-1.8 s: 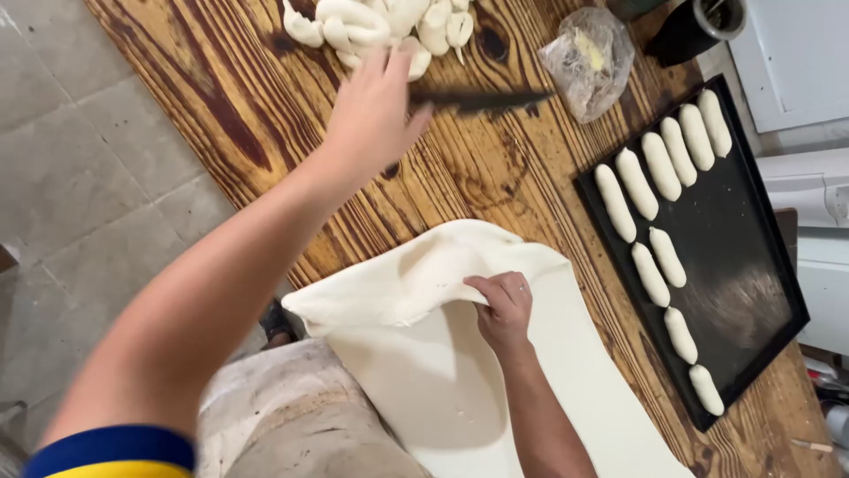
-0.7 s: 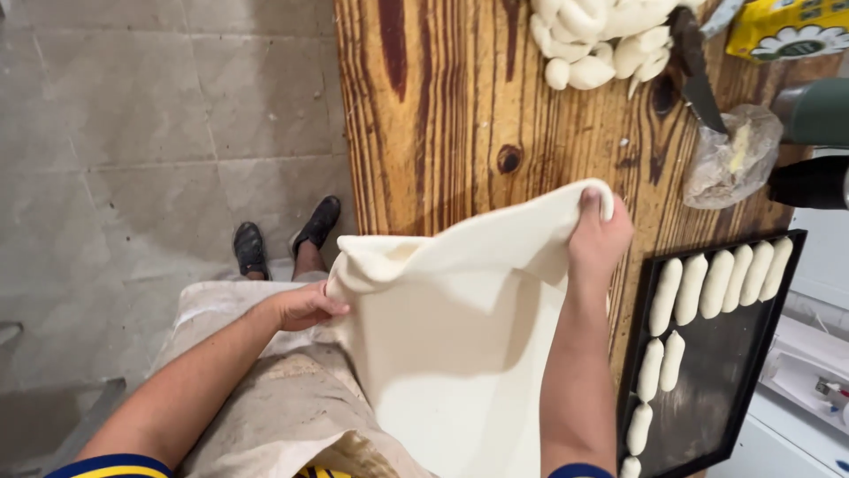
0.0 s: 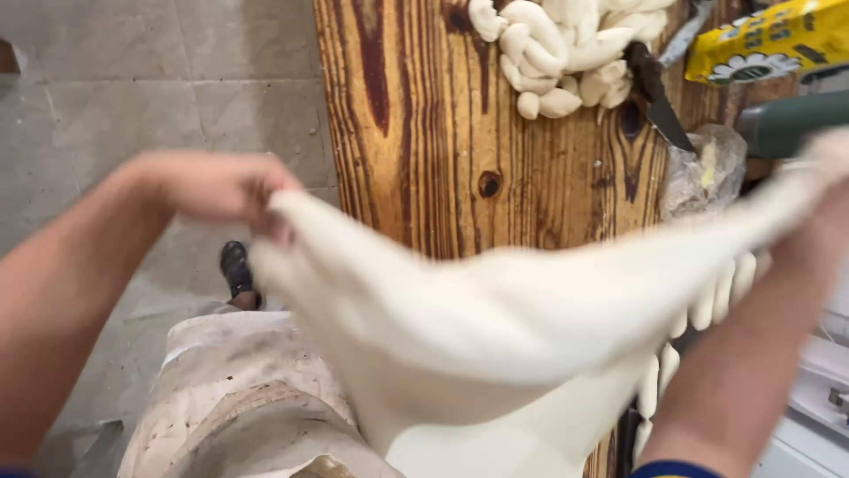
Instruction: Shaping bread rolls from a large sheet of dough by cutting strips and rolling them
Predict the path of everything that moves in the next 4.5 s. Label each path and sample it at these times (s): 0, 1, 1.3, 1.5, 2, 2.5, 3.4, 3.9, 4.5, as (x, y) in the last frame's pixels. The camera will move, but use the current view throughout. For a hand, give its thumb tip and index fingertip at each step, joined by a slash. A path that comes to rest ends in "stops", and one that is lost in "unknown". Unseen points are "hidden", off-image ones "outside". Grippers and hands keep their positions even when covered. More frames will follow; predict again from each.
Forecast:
large sheet of dough: (497, 345) (478, 282) (479, 284) (476, 295) (466, 314) (487, 337) (475, 289) stops
left hand: (287, 249)/(306, 256) (388, 81)/(377, 96) (372, 138)/(377, 60) (415, 183)/(435, 130) (381, 155)/(400, 140) (324, 226)/(325, 181) (263, 364)/(267, 356) outside outside
right hand: (786, 144)/(765, 131) (689, 115)/(690, 120) (618, 150)/(672, 130) (520, 175)/(555, 137) (474, 210)/(505, 180) (366, 385)/(401, 365) outside/(265, 475) outside outside

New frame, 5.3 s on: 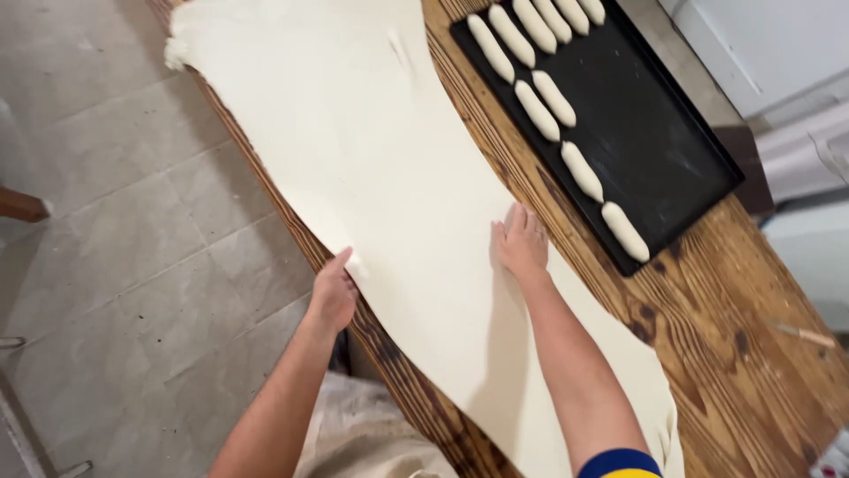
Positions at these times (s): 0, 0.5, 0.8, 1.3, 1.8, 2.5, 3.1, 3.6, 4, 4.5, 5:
large sheet of dough: (411, 219) (417, 214) (425, 216) (419, 242) (431, 248) (450, 245) (453, 279) (483, 321) (494, 353) (490, 349) (508, 363)
left hand: (353, 242)/(344, 251) (363, 269)/(357, 246) (411, 318)/(415, 314) (410, 362)/(419, 353) (431, 410)/(437, 407) (462, 443)/(455, 412) outside outside outside outside outside
right hand: (497, 221)/(518, 201) (522, 203)/(523, 208) (549, 268)/(547, 272) (576, 322)/(565, 319) (607, 324)/(598, 328) (641, 358)/(647, 354) outside outside outside outside outside

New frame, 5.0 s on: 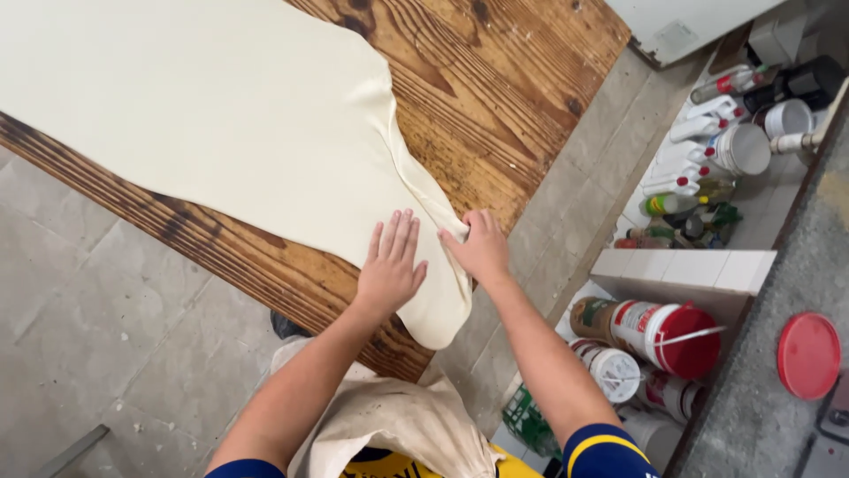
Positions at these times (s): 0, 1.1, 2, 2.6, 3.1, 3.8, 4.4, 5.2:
large sheet of dough: (232, 119) (232, 128) (204, 88) (212, 108) (168, 110) outside outside (191, 134)
left hand: (426, 263)/(418, 221) (411, 207)/(404, 169) (389, 168)/(401, 168) (344, 302)/(340, 273) (275, 298)/(277, 277) (200, 218)/(197, 156) (163, 230)/(204, 211) (271, 304)/(280, 285)
right hand: (439, 234)/(465, 228) (426, 148)/(437, 123) (447, 149)/(458, 119) (431, 313)/(438, 294) (353, 309)/(360, 284) (214, 184)/(231, 186) (226, 285)/(219, 241) (382, 304)/(380, 281)

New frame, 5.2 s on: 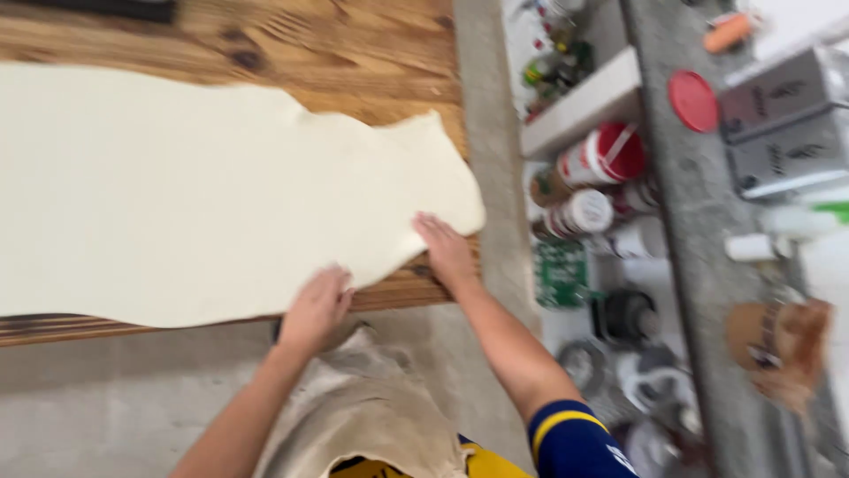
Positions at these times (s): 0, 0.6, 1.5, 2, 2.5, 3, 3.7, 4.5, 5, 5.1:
large sheet of dough: (199, 199) (307, 246) (269, 215) (244, 223) (190, 219) (130, 234) outside outside outside outside
left hand: (352, 293)/(348, 274) (385, 278)/(400, 244) (391, 299)/(404, 275) (371, 337)/(380, 297) (274, 425)/(255, 402) outside outside outside outside outside
right hand: (428, 237)/(414, 222) (450, 249)/(474, 225) (483, 284)/(490, 271) (461, 282)/(462, 263) (332, 293)/(333, 284) (282, 375)/(286, 368) outside outside outside outside

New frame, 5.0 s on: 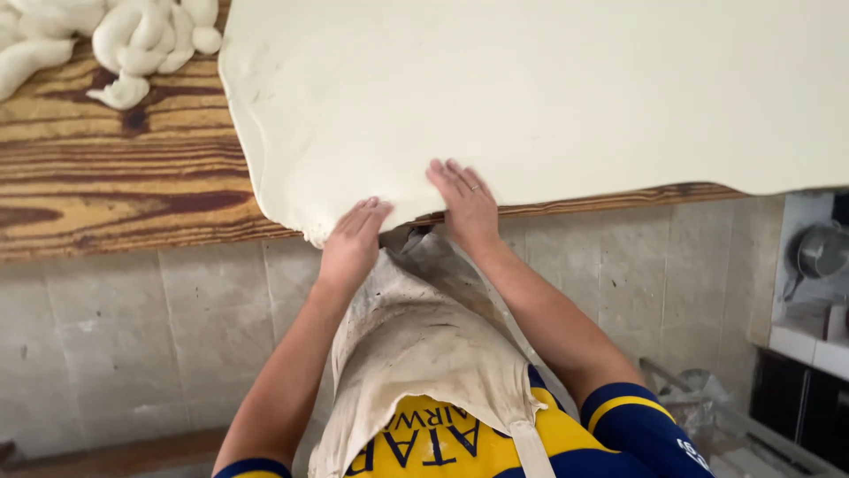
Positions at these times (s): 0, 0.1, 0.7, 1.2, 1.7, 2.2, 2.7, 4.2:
large sheet of dough: (544, 100) (530, 102) (546, 86) (593, 87) (594, 96) (546, 109) (552, 112) (462, 105)
left hand: (376, 224)/(390, 210) (417, 253)/(413, 193) (454, 224)/(482, 195) (582, 234)/(603, 174) (639, 194)/(656, 175) (581, 237)/(585, 217) (473, 257)/(473, 240) (330, 243)/(341, 251)
right hand: (441, 194)/(428, 171) (443, 210)/(425, 192) (533, 195)/(521, 169) (615, 199)/(602, 177) (695, 185)/(679, 163) (747, 157)/(774, 135) (617, 180)/(609, 153) (312, 226)/(295, 223)

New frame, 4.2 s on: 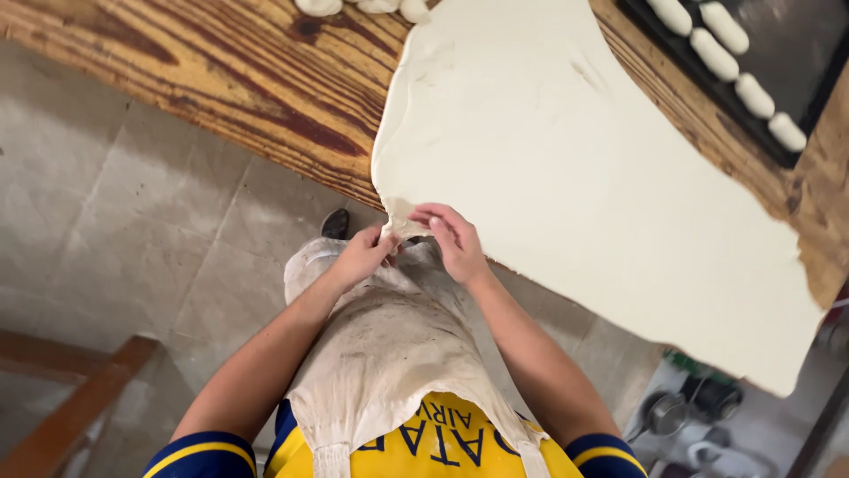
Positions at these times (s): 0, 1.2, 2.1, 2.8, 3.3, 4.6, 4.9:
large sheet of dough: (584, 193) (559, 177) (545, 167) (510, 160) (529, 167) (561, 191) (556, 187)
large black-handled kitchen knife: hidden outside outside outside outside (514, 279) (473, 280)
left hand: (398, 234)/(399, 246) (394, 238)/(411, 251) (396, 244)/(397, 237) (413, 242)/(415, 237) (410, 241)/(408, 236) (413, 265)/(416, 261) (412, 268)/(415, 265)
right hand: (433, 220)/(415, 209) (444, 259)/(417, 230) (534, 114)/(533, 90) outside outside/(552, 12) (541, 249)/(545, 205) (515, 260)/(504, 225)

